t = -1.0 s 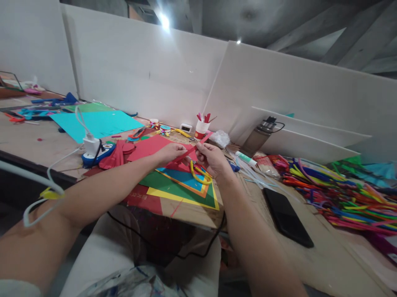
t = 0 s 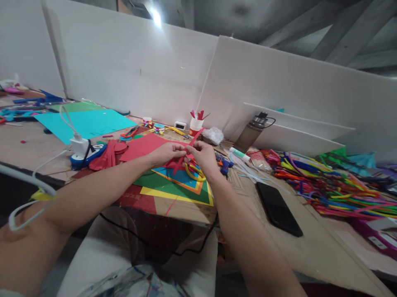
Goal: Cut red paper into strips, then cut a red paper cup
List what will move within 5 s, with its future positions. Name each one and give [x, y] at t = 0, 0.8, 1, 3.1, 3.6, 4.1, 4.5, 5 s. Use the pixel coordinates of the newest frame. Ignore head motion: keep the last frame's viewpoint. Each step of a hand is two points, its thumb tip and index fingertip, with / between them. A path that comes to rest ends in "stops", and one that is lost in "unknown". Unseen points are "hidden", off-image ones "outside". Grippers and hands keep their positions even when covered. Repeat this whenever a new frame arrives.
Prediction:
red paper strips: [189, 148] [186, 144] [189, 143] [120, 137] [110, 153] hidden hidden hidden
scissors with yellow and red handles: [194, 170] [194, 170] [194, 170] [194, 170] [194, 170] [194, 170] [194, 170] [188, 164]
red paper sheet: [144, 148] [144, 148] [144, 148] [144, 148] [144, 148] [144, 148] [144, 148] [158, 151]
right hand: [187, 145]/[191, 151] [186, 143]/[187, 148] [186, 142]/[182, 147] [116, 128]/[121, 136] [106, 148]/[114, 151] [134, 124]/[137, 121] [199, 148]/[199, 148] [191, 168]/[193, 159]

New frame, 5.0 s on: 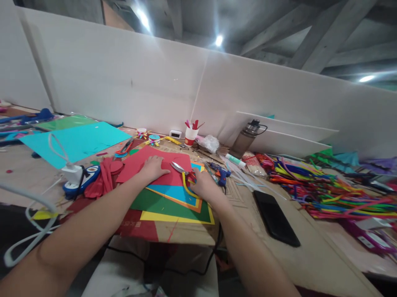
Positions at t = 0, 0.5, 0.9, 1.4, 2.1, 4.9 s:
scissors with yellow and red handles: [187, 176] [197, 168] [199, 171] [202, 172] [195, 170] [237, 209]
red paper sheet: [156, 167] [164, 168] stops
left hand: [170, 171]/[163, 160] [163, 160]/[161, 160] [161, 159]/[151, 152] [156, 158]/[142, 151] [158, 161]/[147, 154] [160, 163]/[154, 156]
right hand: [191, 182]/[192, 171] [199, 174]/[200, 164] [203, 177]/[205, 171] [206, 176]/[210, 170] [198, 174]/[201, 168] unknown

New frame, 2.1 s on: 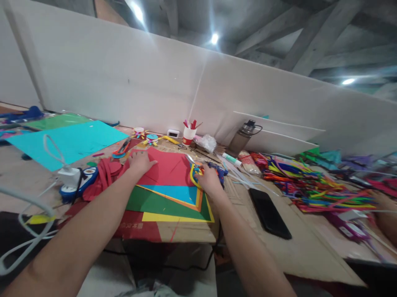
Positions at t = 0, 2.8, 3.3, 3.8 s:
scissors with yellow and red handles: [195, 170] [242, 209] stops

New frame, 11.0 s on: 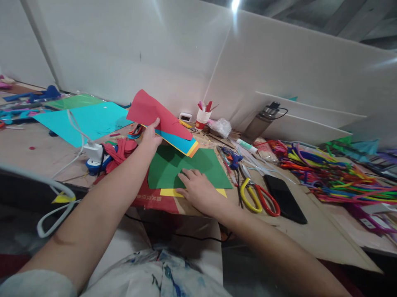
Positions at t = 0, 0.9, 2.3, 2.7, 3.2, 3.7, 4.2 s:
red paper sheet: [156, 116] [169, 119] [167, 123] [169, 122] [171, 121] [173, 120] [186, 135]
stack of colored paper sheets: [177, 141] [186, 151] [183, 149] [185, 149] [189, 148] [193, 148] [201, 157]
yellow paper sheet: [177, 193] [190, 193] [242, 153] [257, 110] [197, 143] [199, 128] [237, 116]
left hand: [160, 116]/[160, 115] [172, 126]/[170, 121] [170, 127]/[168, 121] unknown
right hand: [178, 188]/[181, 178] [184, 195]/[185, 196] [280, 129]/[280, 129] [282, 110]/[280, 108] [182, 153]/[180, 153] [206, 138]/[203, 146] [244, 125]/[236, 128]

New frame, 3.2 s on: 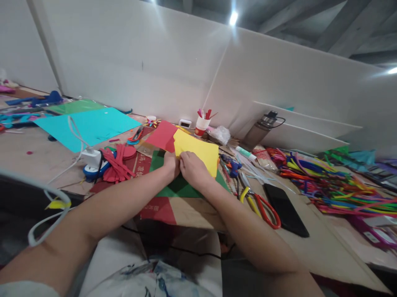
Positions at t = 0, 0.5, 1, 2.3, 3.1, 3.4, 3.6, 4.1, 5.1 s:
red paper sheet: [171, 128] [173, 127] [186, 142] hidden [200, 161] [200, 161] [200, 161] [200, 161] [197, 145]
stack of colored paper sheets: [189, 155] [192, 155] [200, 164] hidden [202, 173] stops
yellow paper sheet: [197, 150] [199, 136] [236, 125] [245, 123] [197, 149] [187, 145] [183, 149] [183, 148] [165, 116]
right hand: [182, 160]/[180, 160] [206, 146]/[203, 153] [244, 134]/[236, 137] [262, 136]/[254, 135] [214, 157]/[205, 156] [213, 154]/[203, 155] [210, 157]/[200, 158] [210, 156]/[202, 149] [206, 157]/[203, 156]

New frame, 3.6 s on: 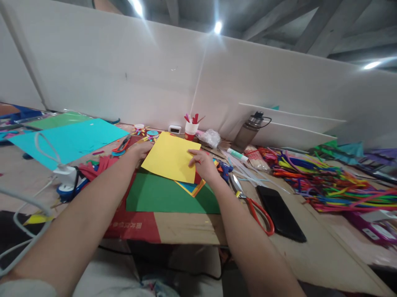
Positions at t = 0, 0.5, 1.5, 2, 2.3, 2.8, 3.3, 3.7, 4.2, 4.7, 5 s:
red paper sheet: [196, 179] [196, 179] [178, 154] [183, 166] [183, 165] [183, 163] [176, 159] hidden hidden hidden hidden
stack of colored paper sheets: [189, 186] [189, 186] [189, 186] [189, 186] [186, 182] [183, 176] [177, 174] [173, 142] [168, 168] [178, 182] [182, 183]
yellow paper sheet: [172, 158] [173, 156] [151, 126] [159, 138] [167, 145] [164, 144] [154, 133] [133, 121] [137, 124] [164, 146] [173, 155]
left hand: [164, 147]/[166, 144] [162, 147]/[164, 145] [138, 124]/[144, 119] [149, 134]/[153, 131] [155, 142]/[156, 136] [154, 141]/[154, 136] [144, 131]/[148, 128] [129, 120]/[135, 116] [128, 122]/[132, 117] [157, 141]/[161, 137] [161, 147]/[163, 141]
right hand: [199, 164]/[189, 166] [200, 162]/[192, 155] [195, 164]/[193, 163] [186, 165]/[191, 166] unknown

